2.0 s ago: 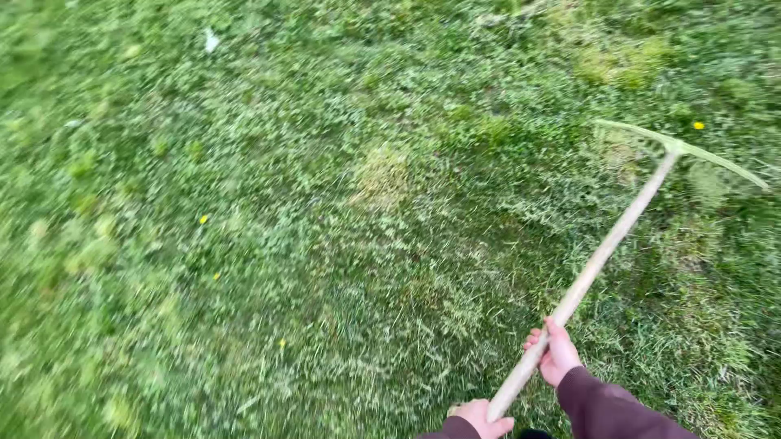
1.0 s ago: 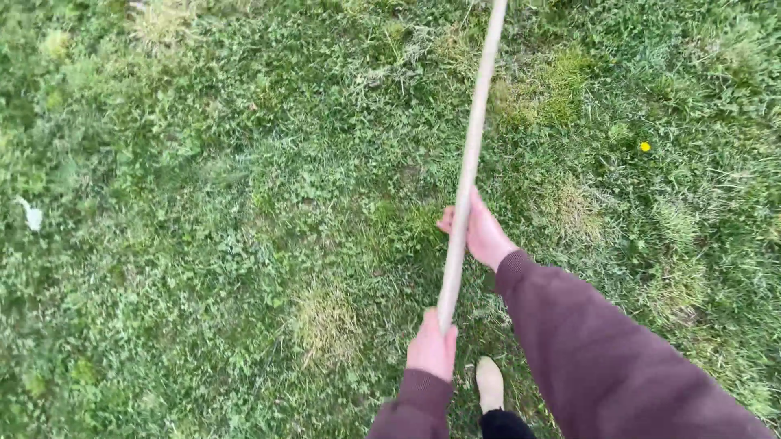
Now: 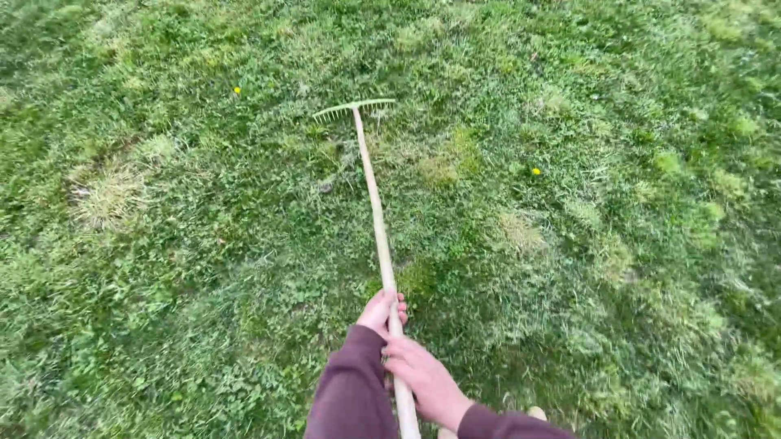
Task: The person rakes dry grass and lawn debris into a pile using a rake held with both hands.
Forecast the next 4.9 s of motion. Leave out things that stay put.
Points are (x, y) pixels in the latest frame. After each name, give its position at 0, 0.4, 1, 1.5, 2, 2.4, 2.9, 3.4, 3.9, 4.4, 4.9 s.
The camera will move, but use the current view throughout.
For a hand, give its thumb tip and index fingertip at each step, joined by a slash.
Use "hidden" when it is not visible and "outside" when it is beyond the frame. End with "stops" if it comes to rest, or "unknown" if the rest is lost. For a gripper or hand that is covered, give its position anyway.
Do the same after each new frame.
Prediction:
green rake with wooden handle: (379, 232) (397, 248) (461, 408) (469, 419) (453, 337) (424, 283) (441, 324) outside (433, 398) (352, 272) (360, 303)
left hand: (394, 289)/(399, 295) (423, 268)/(428, 275) (488, 399)/(489, 410) outside (517, 428)/(529, 438) (462, 356)/(461, 357) (476, 375)/(473, 377) outside outside (378, 391)/(388, 380) (397, 346)/(397, 339)
right hand: (386, 379)/(384, 369) (392, 334)/(405, 343) outside outside outside/(508, 416) (456, 353)/(457, 335) (492, 431)/(488, 404) outside outside (379, 310)/(377, 287) (418, 379)/(415, 353)

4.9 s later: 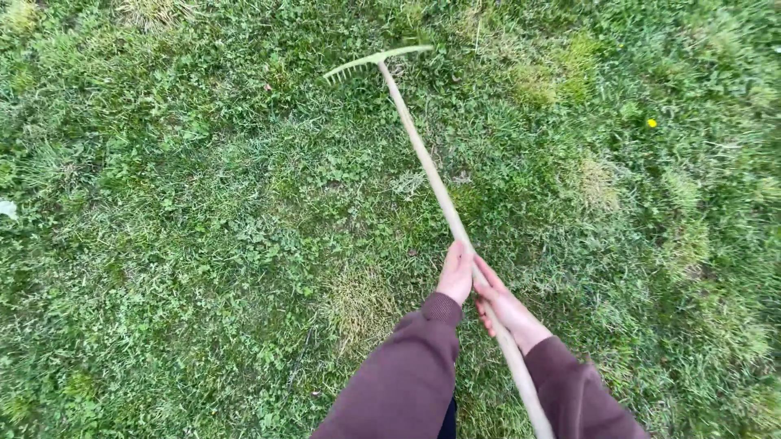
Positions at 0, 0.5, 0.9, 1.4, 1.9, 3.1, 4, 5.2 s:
green rake with wooden handle: (437, 185) (468, 309) (485, 419) (462, 421) (366, 255) (417, 426) outside outside
left hand: (469, 245)/(465, 238) (493, 367)/(489, 339) outside/(502, 436) outside (409, 286)/(389, 274) outside/(458, 438) outside outside
right hand: (476, 286)/(477, 260) outside/(512, 404) outside outside (411, 341)/(410, 303) outside outside outside

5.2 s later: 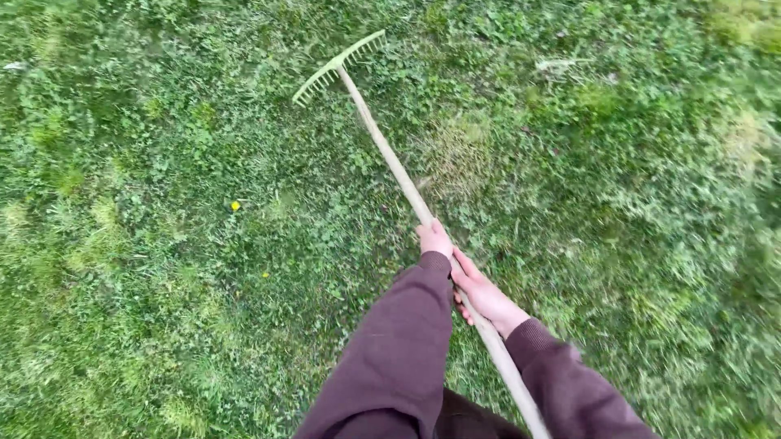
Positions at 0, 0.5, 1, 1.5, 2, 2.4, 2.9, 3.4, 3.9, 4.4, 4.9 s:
green rake with wooden handle: (406, 184) (499, 318) (588, 300) (635, 168) (612, 193) (586, 323) outside (743, 362) (769, 240) (758, 297) outside
left hand: (434, 224)/(429, 230) (524, 354)/(518, 361) (592, 342)/(588, 343) (642, 239)/(640, 253) (604, 253)/(592, 258) (574, 362)/(559, 361) outside (687, 400)/(673, 399) (724, 280)/(710, 283) (716, 337)/(691, 333) outside
right hand: (453, 271)/(453, 251) outside/(564, 427) outside/(639, 416) (648, 251)/(651, 234) (620, 294)/(623, 282) outside/(595, 420) outside outside outside (771, 408)/(765, 390) outside

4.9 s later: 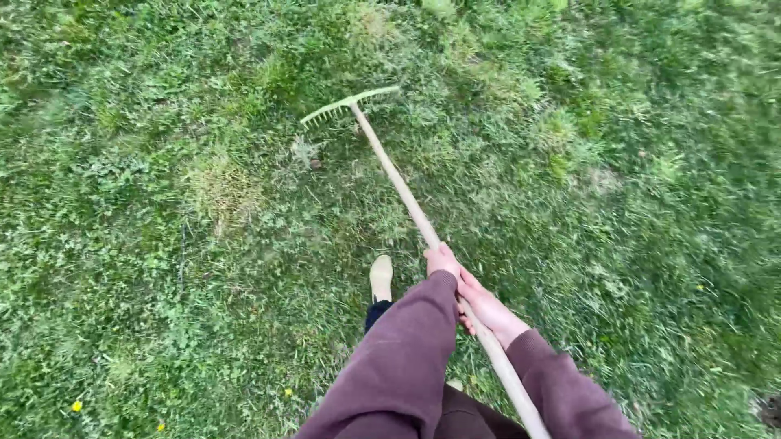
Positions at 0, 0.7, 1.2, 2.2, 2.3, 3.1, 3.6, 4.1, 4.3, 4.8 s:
green rake with wooden handle: (414, 209) (460, 210) (425, 78) (413, 34) (417, 40) (485, 196) (534, 208) (530, 113) (532, 41) outside
left hand: (442, 244)/(438, 254) (485, 253)/(485, 264) (448, 123)/(446, 138) (430, 79)/(425, 92) (436, 87)/(429, 98) (506, 241)/(502, 253) (550, 254)/(548, 266) (542, 168)/(542, 180) (545, 93)/(546, 105) (501, 57)/(509, 65)
right hand: (454, 281)/(456, 266) (515, 309)/(511, 282) (458, 128)/(460, 125) (436, 76)/(440, 77) (441, 84)/(445, 86) (541, 272)/(533, 258) (601, 302)/(590, 278) (583, 169)/(575, 161) (578, 79)/(567, 83) outside

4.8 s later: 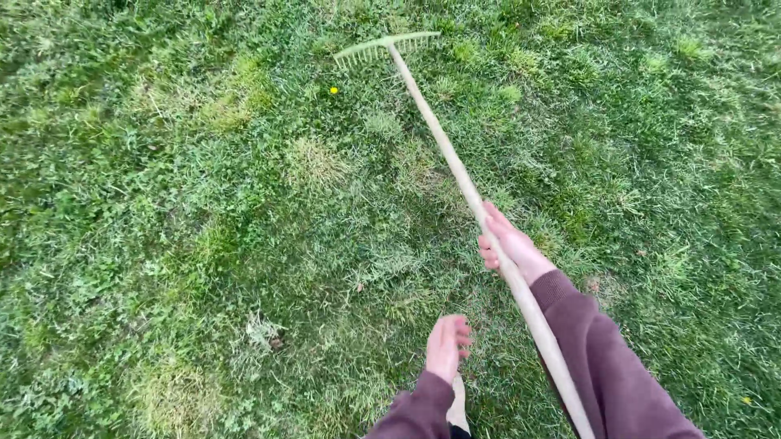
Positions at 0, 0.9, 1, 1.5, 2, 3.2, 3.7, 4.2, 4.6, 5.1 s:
green rake with wooden handle: (461, 176) (491, 313) (498, 341) outside outside (466, 392) outside outside outside outside
left hand: (454, 319)/(465, 318) (515, 347)/(514, 357) (516, 371)/(509, 373) outside outside (494, 413)/(492, 419) outside outside outside outside
right hand: (488, 219)/(484, 203) (548, 432)/(542, 401) outside/(544, 434) outside outside outside outside outside outside outside

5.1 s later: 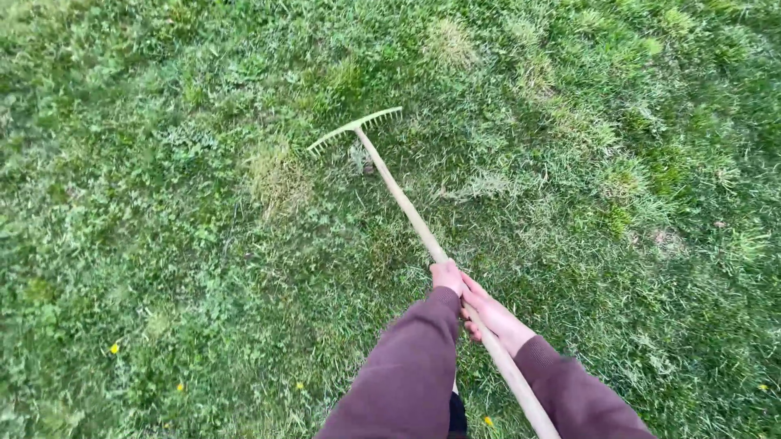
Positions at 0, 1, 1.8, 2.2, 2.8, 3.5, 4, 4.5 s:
green rake with wooden handle: (422, 230) outside (363, 346) (341, 353) outside outside outside (603, 351)
left hand: (451, 263)/(444, 269) outside (409, 360)/(408, 360) (385, 362)/(385, 368) outside outside outside (622, 387)/(598, 382)
right hand: (463, 292)/(461, 275) outside outside/(422, 415) (397, 428)/(395, 399) outside outside outside outside/(657, 416)

